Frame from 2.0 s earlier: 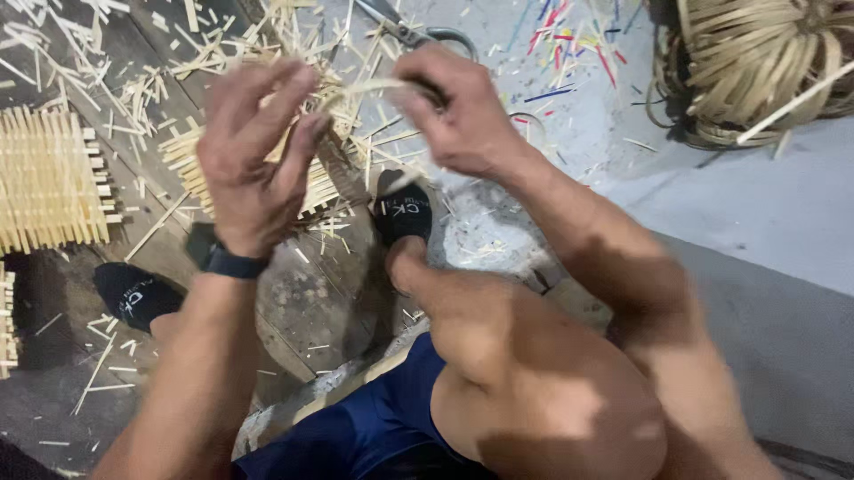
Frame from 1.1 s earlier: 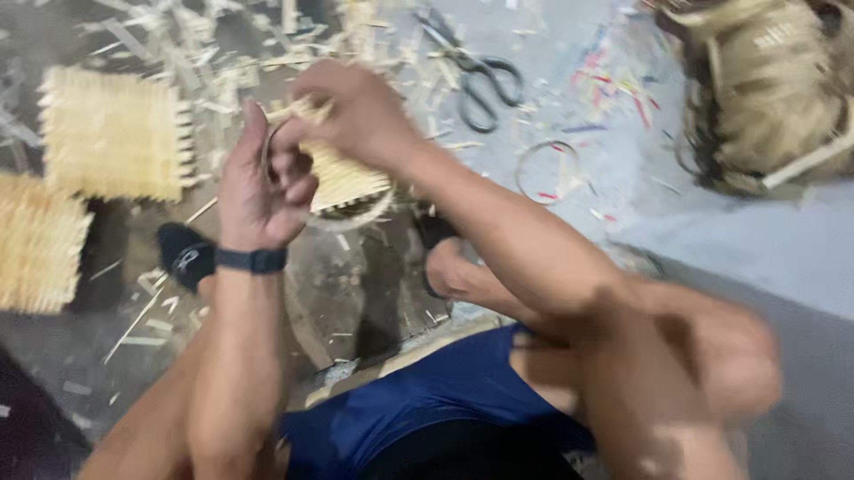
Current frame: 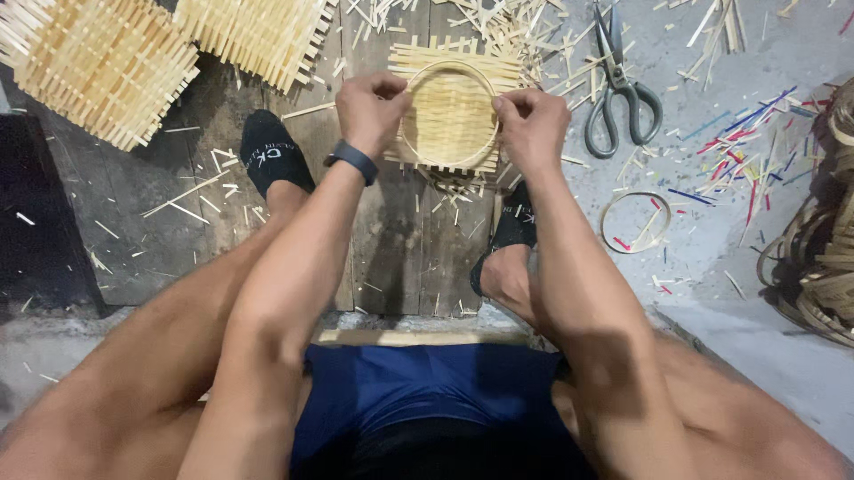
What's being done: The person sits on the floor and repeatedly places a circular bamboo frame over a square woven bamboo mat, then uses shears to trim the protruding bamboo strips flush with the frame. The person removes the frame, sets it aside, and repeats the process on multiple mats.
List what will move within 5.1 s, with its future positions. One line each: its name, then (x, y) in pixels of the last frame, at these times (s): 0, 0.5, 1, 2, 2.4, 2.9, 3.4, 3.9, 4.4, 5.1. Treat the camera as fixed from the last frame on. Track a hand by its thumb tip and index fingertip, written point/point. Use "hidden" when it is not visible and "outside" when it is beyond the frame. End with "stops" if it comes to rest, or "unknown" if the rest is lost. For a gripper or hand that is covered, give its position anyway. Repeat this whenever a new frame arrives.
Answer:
bamboo ring: (451, 115) (449, 113) (460, 124) (472, 133) (469, 130) (460, 125) (464, 124) (452, 122) (479, 93) hidden
woven bamboo mat: (454, 107) (454, 107) (454, 107) (481, 128) (478, 125) (467, 123) (461, 133) (451, 124) (480, 95) (479, 50)
metal shears: (618, 85) (618, 85) (618, 85) (618, 85) (618, 85) (618, 85) (618, 85) (618, 85) (618, 85) (618, 112)
round wooden mold with block handle: (451, 179) hidden hidden hidden hidden hidden hidden hidden (477, 126) (466, 98)
left hand: (409, 88)/(409, 77) (409, 93)/(401, 83) (421, 104)/(408, 94) (494, 73)/(494, 63) (494, 59)/(484, 61) (493, 58)/(475, 65) (472, 50)/(427, 10) (420, 80)/(418, 92) (474, 77)/(471, 34) (477, 128)/(473, 62)
right hand: (497, 104)/(500, 104) (497, 101)/(502, 94) (503, 111)/(512, 105) (460, 163)/(445, 181) (445, 154)/(440, 170) (498, 104)/(499, 109) (459, 37)/(473, 57) (427, 65)/(455, 79) (713, 64)/(733, 43) (596, 148)/(609, 141)

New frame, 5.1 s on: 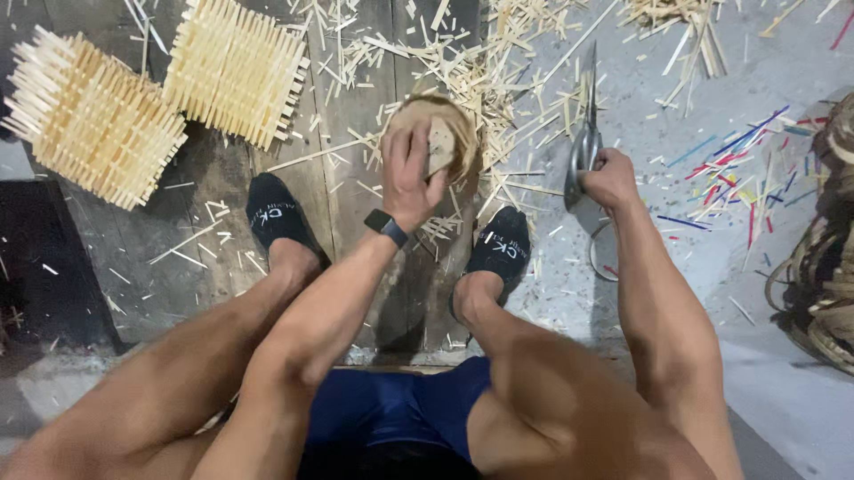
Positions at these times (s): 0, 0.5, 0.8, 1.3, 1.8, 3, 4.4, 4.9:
metal shears: (587, 140) (534, 167) (501, 174) (516, 155) (513, 147) (501, 131) stops
left hand: (444, 167)/(428, 112) (427, 184)/(402, 119) (438, 176)/(413, 110) (447, 171)/(419, 119) (437, 169)/(434, 107) (457, 162)/(430, 107) (443, 174)/(448, 114) (454, 168)/(451, 126)
right hand: (571, 174)/(586, 167) (499, 183)/(508, 193) (484, 199)/(497, 215) (525, 172)/(544, 162) (525, 171)/(548, 149) (522, 155)/(547, 132) (516, 160)/(548, 134) (530, 150)/(550, 140)

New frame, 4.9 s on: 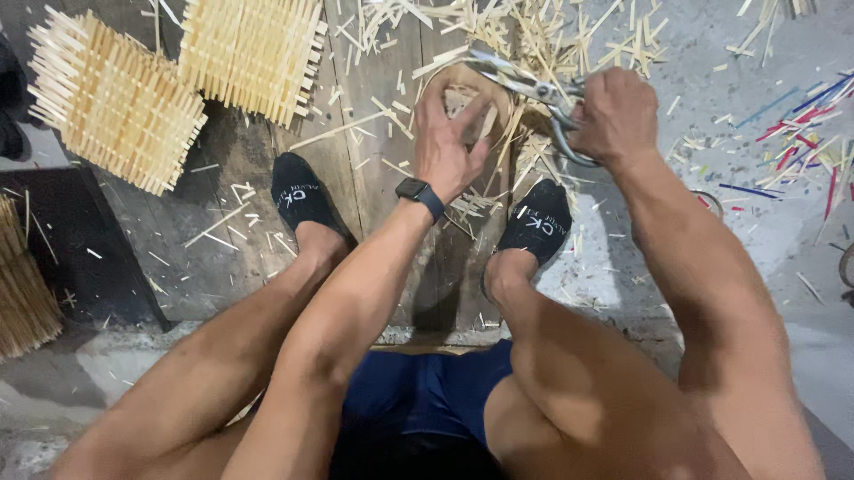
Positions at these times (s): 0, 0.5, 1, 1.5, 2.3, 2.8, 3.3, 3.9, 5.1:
bamboo ring: hidden hidden (486, 120) (476, 141) (463, 130) (482, 132) hidden hidden hidden
woven bamboo mat: hidden hidden hidden hidden (456, 109) (482, 123) outside hidden hidden
metal shears: (547, 93) (572, 99) (635, 90) stops
round wooden mold with block handle: (466, 109) (466, 107) (484, 133) (477, 137) (469, 140) (494, 143) (536, 142) (466, 113) (461, 116)
woven bamboo mat: (251, 51) (251, 51) (251, 51) (251, 51) (251, 51) (251, 51) (251, 51) (251, 51) (294, 40)
left hand: (491, 139)/(489, 90) (479, 144)/(494, 97) (494, 78)/(494, 61) (459, 93)/(466, 87) (441, 159)/(443, 151) (480, 102)/(481, 98) outside (334, 54)/(310, 26) (227, 48)/(225, 51)
right hand: (576, 113)/(600, 101) (566, 127)/(607, 118) (539, 128)/(541, 111) (522, 136)/(516, 142) (520, 143)/(516, 148) (489, 139)/(494, 140) (560, 135)/(540, 117) (494, 120)/(491, 126) (538, 112)/(523, 116)

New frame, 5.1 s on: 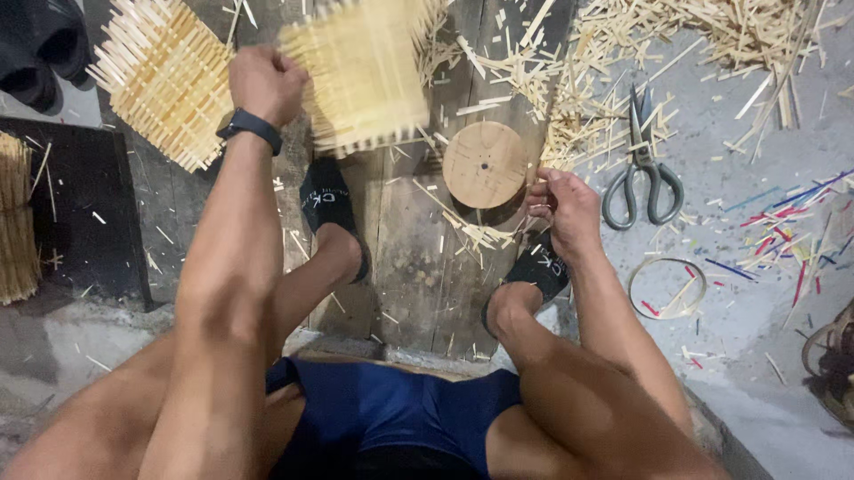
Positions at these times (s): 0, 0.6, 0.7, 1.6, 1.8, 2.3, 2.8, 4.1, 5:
bamboo ring: (667, 287) (667, 287) (667, 287) (667, 303) (661, 310) (722, 368) (590, 332) (492, 170) (485, 179)
woven bamboo mat: (363, 73) (489, 171) (489, 171) (489, 178) stops
left hand: (295, 66)/(293, 69) (451, 144)/(428, 111) (451, 154)/(426, 121) (403, 154)/(377, 123) (408, 144)/(384, 114) (584, 226)/(573, 210) (500, 151)/(495, 223) (455, 137)/(454, 131) (453, 150)/(445, 134)
right hand: (555, 175)/(540, 176) (528, 174)/(533, 165) (527, 172)/(535, 158) (634, 276)/(656, 286) (663, 260)/(662, 271) (600, 222)/(600, 213) (501, 229)/(509, 222) (546, 155)/(552, 152) (530, 155)/(540, 149)

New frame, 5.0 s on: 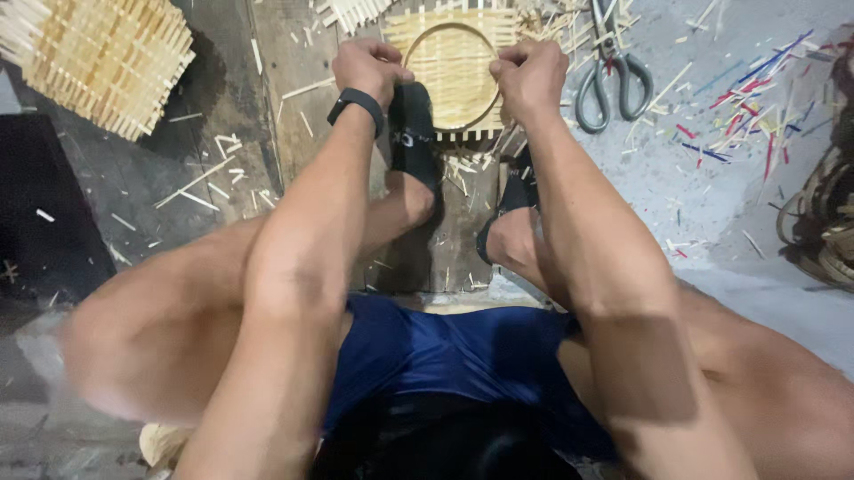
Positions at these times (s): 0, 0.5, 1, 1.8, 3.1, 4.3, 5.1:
metal shears: (611, 64) (611, 64) (611, 64) (611, 64) (570, 104) (554, 75) (559, 71)
woven bamboo mat: (451, 72) (451, 72) (469, 68) (462, 80) (469, 16) (476, 14) (485, 5)
left hand: (411, 68)/(399, 51) (412, 74)/(403, 63) (474, 6)/(467, 5) (472, 11)/(461, 28) (482, 114)/(495, 58) (470, 96)/(481, 34) (497, 100)/(483, 25)
right hand: (492, 59)/(502, 51) (494, 60)/(499, 55) (444, 123)/(440, 145) (499, 52)/(506, 74) (556, 133)/(585, 133) (565, 90)/(582, 79) (567, 82)/(593, 69)

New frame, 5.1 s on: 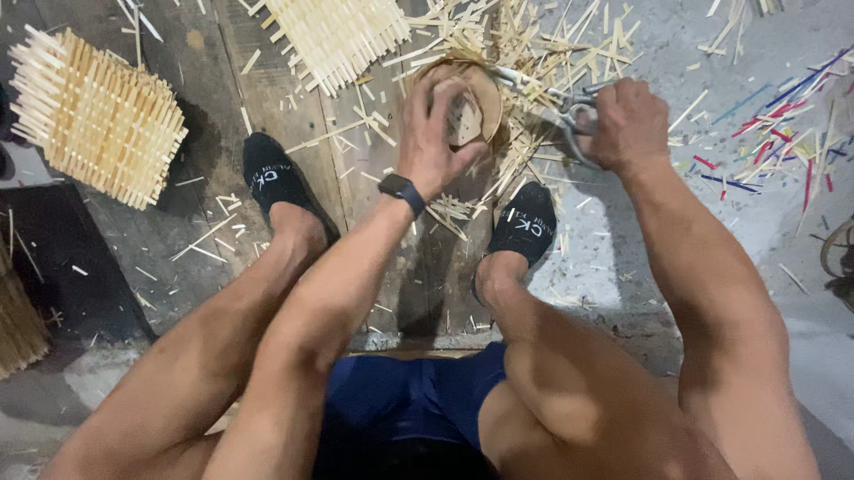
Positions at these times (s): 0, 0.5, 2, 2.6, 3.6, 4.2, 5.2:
metal shears: (558, 104) (546, 99) (548, 104) (615, 98) stops
round wooden mold with block handle: (460, 111) (465, 110) (462, 114) (461, 117) (465, 130) (477, 136) (488, 150)
woven bamboo mat: (458, 64) (463, 66) hidden hidden hidden (458, 107) hidden
left hand: (487, 145)/(466, 74) (472, 131)/(468, 65) (478, 152)/(493, 103) (440, 56)/(442, 74) (444, 139)/(455, 139) (449, 135)/(446, 114) (431, 70)/(435, 112)
right hand: (570, 113)/(598, 97) (564, 126)/(600, 103) (560, 133)/(601, 111) (599, 116)/(644, 104) (500, 147)/(495, 152) (585, 112)/(572, 97) (516, 191)/(505, 127)

